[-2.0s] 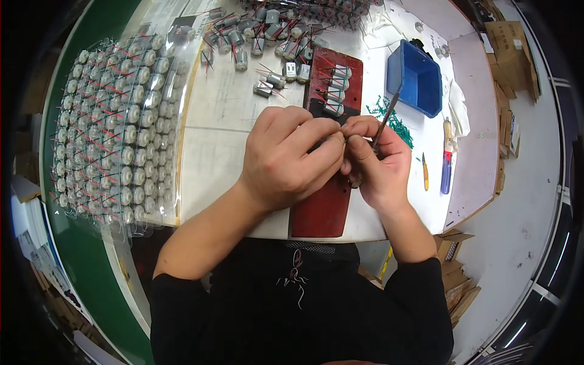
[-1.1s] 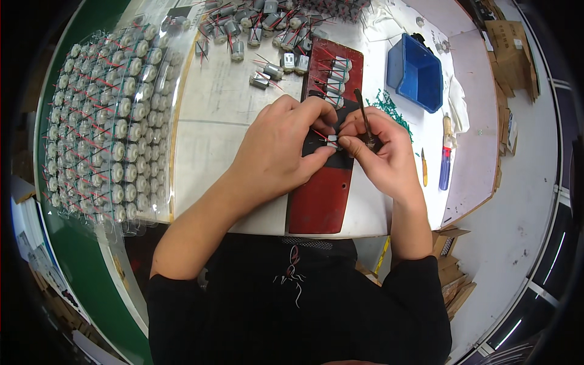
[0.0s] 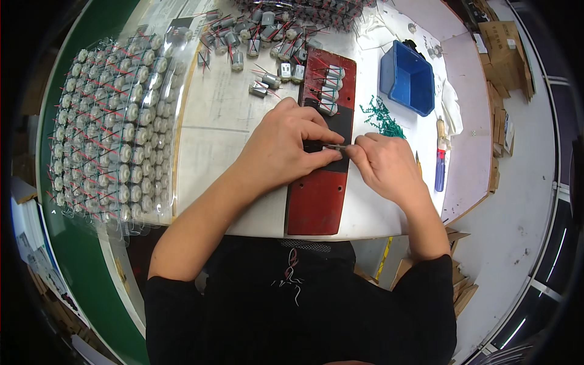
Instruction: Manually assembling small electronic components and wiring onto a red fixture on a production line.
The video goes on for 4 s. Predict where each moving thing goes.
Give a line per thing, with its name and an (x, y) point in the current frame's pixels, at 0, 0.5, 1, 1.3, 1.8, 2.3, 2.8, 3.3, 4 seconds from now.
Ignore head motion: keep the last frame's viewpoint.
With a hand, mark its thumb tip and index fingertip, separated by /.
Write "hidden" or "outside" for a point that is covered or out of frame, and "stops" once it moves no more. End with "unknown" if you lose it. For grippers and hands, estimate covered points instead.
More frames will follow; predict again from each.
dark metal screwdriver: (345, 148) (338, 145) (338, 145) (359, 159) (389, 119) (357, 111) (395, 117) (401, 125) (386, 145)
small wired silver motor: (332, 148) (331, 146) (331, 145) (327, 118) stops
small wired silver motor: (259, 89) (259, 89) (259, 89) (260, 91) (262, 94) (250, 97) (281, 108) (323, 147) hidden
tiny green plastic clip: hidden hidden hidden hidden hidden hidden (364, 111) (354, 127) (335, 148)
left hand: (330, 155)/(336, 141) (330, 155)/(334, 140) (328, 154)/(335, 139) (314, 130)/(313, 110) (262, 104)/(255, 84) (248, 107)/(241, 94) (288, 123)/(293, 97) (316, 155)/(323, 137) (320, 155)/(329, 145)
right hand: (351, 148)/(364, 158) (344, 144)/(361, 156) (340, 149)/(361, 160) (349, 150)/(347, 147) (367, 118)/(371, 108) (367, 124)/(370, 120) (371, 117)/(370, 111) (360, 129)/(358, 123) (341, 154)/(340, 146)

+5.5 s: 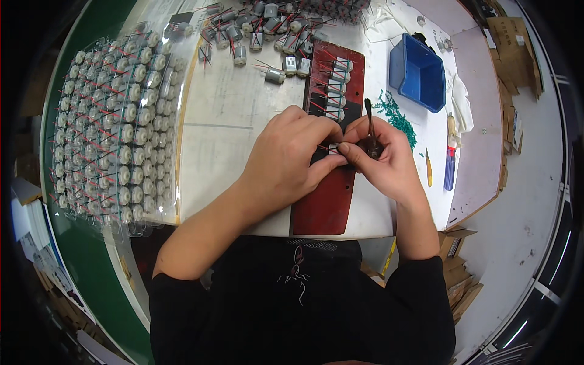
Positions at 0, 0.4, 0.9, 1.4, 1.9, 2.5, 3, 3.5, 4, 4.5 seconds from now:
dark metal screwdriver: (370, 130) (385, 132) (343, 147) (346, 148) (340, 145) (414, 102) (405, 109) (396, 116) (421, 125) (414, 133)
small wired silver motor: (334, 150) (337, 151) (337, 151) (336, 151) (334, 151) (333, 132) (330, 119) stops
small wired silver motor: (275, 77) (275, 77) (275, 77) (275, 77) (275, 77) (275, 77) (277, 79) (282, 106) (329, 153) (330, 140)
tiny green plastic clip: hidden hidden hidden hidden hidden hidden hidden hidden (380, 125) (371, 137)
right hand: (340, 148)/(347, 144) (369, 140)/(374, 153) (342, 146)/(365, 153) (342, 149)/(365, 159) (340, 146)/(364, 158) (403, 109)/(392, 122) (383, 124)/(386, 120) (388, 118)/(389, 111) (382, 122)/(383, 115) (378, 131)/(377, 125)

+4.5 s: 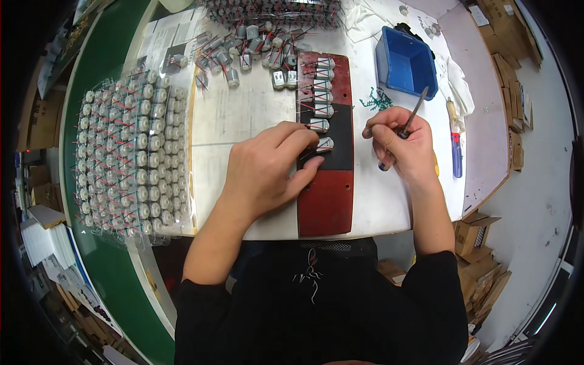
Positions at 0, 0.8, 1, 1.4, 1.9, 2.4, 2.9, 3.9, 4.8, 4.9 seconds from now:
dark metal screwdriver: (408, 125) (377, 130) (384, 136) (384, 135) (375, 131) (366, 133) (362, 132) (364, 128) stops
small wired silver motor: (324, 144) (334, 153) stops
tiny green plastic clip: (366, 136) (339, 149) (341, 153) (341, 146) (340, 150) (337, 150) hidden hidden hidden hidden
left hand: (315, 158)/(309, 148) (327, 163)/(328, 155) (334, 164)/(331, 156) (331, 154)/(327, 148) (323, 164)/(328, 158) (325, 164)/(325, 154) (328, 164)/(325, 155) (334, 164)/(324, 146) stops
right hand: (372, 129)/(370, 123) (342, 149)/(343, 146) (344, 152)/(344, 149) (347, 143)/(345, 142) (346, 147)/(346, 146) stops

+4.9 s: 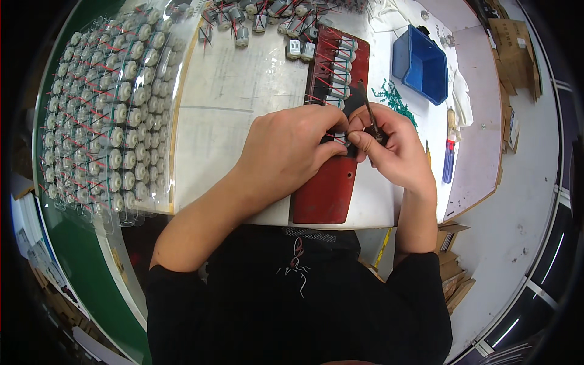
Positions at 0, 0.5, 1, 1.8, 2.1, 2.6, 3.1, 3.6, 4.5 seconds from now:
dark metal screwdriver: (371, 116) (377, 116) (349, 137) (348, 139) (344, 133) (422, 121) (415, 120) (411, 119) (413, 125)
small wired silver motor: (339, 139) (339, 137) (342, 139) (341, 140) (338, 136) (332, 124) (269, 176) stops
bunch of wired silver motors: (341, 79) (341, 79) (341, 79) (341, 79) (341, 79) (341, 79) (341, 79) (340, 83) (345, 68)
left hand: (338, 148)/(334, 129) (344, 145)/(346, 121) (343, 147)/(344, 134) (341, 146)/(343, 135) (343, 145)/(346, 132) (332, 134)/(333, 110) (325, 57)/(299, 54) (318, 61)/(297, 67) (336, 76)/(323, 77)
right hand: (350, 136)/(351, 130) (352, 135)/(357, 132) (352, 136)/(370, 145) (345, 142)/(365, 153) (345, 137)/(365, 148) (440, 107)/(398, 134) (433, 104)/(398, 132) (427, 104)/(395, 132) (431, 104)/(403, 129)

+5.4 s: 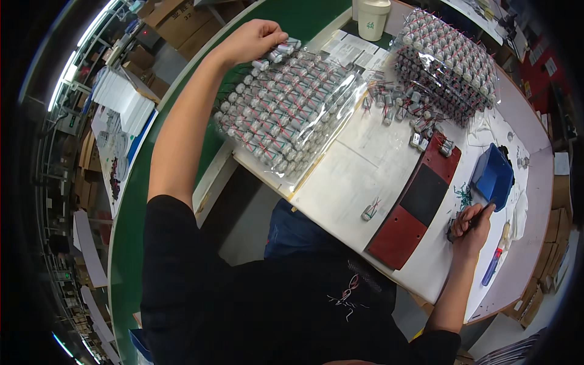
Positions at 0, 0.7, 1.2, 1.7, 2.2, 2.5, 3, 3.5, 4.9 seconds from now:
dark metal screwdriver: (474, 220) (478, 221) (476, 223) (477, 222) (477, 222) (479, 224) (482, 226) hidden (452, 208)
small wired silver motor: (369, 213) (369, 213) (369, 213) (369, 213) (369, 213) (367, 211) (314, 137) (260, 72) hidden
bunch of wired silver motors: (277, 55) (289, 53) (291, 54) (276, 51) stops
small wired silver motor: (415, 141) (415, 141) (415, 141) (415, 141) (415, 141) (415, 141) (415, 141) (415, 141) (399, 147)
left hand: (289, 37)/(280, 45) (290, 42)/(281, 27) (292, 40)/(294, 19) (285, 27)/(296, 14) (293, 55)/(301, 43) (353, 212)/(372, 200) (322, 180)/(341, 170) (252, 80)/(260, 66) (391, 149)/(400, 139)

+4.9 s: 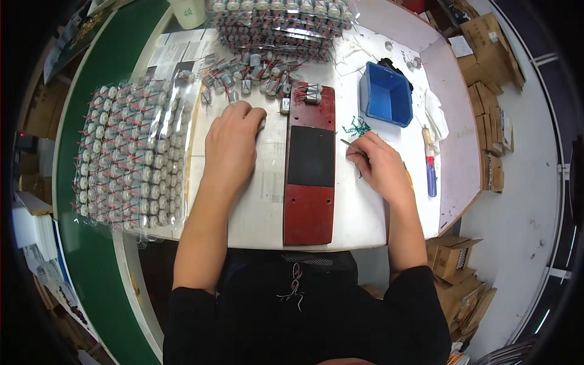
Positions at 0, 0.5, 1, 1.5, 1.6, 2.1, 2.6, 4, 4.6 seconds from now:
dark metal screwdriver: (354, 148) (375, 119) (385, 130) (385, 133) (382, 133) (367, 146) (361, 136) (351, 138) (328, 154)
small wired silver motor: (261, 122) (306, 157) (308, 160) hidden hidden hidden (311, 157) stops
tiny green plastic clip: hidden hidden (349, 126) (348, 129) (347, 131) (325, 151) (329, 154) hidden hidden
left hand: (254, 129)/(258, 113) (314, 165)/(322, 146) (313, 169)/(321, 149) (320, 180)/(323, 165) (320, 177)/(321, 162) (318, 160)/(313, 155) (314, 164)/(314, 148) (319, 164)/(317, 149) (319, 165)/(320, 151)
right hand: (352, 156)/(355, 151) (361, 125)/(363, 120) (354, 126)/(351, 127) (354, 126)/(353, 126) (352, 127)/(351, 128) (330, 150)/(330, 148) (332, 147)/(332, 147) (320, 155)/(328, 151) (331, 155)/(350, 161)

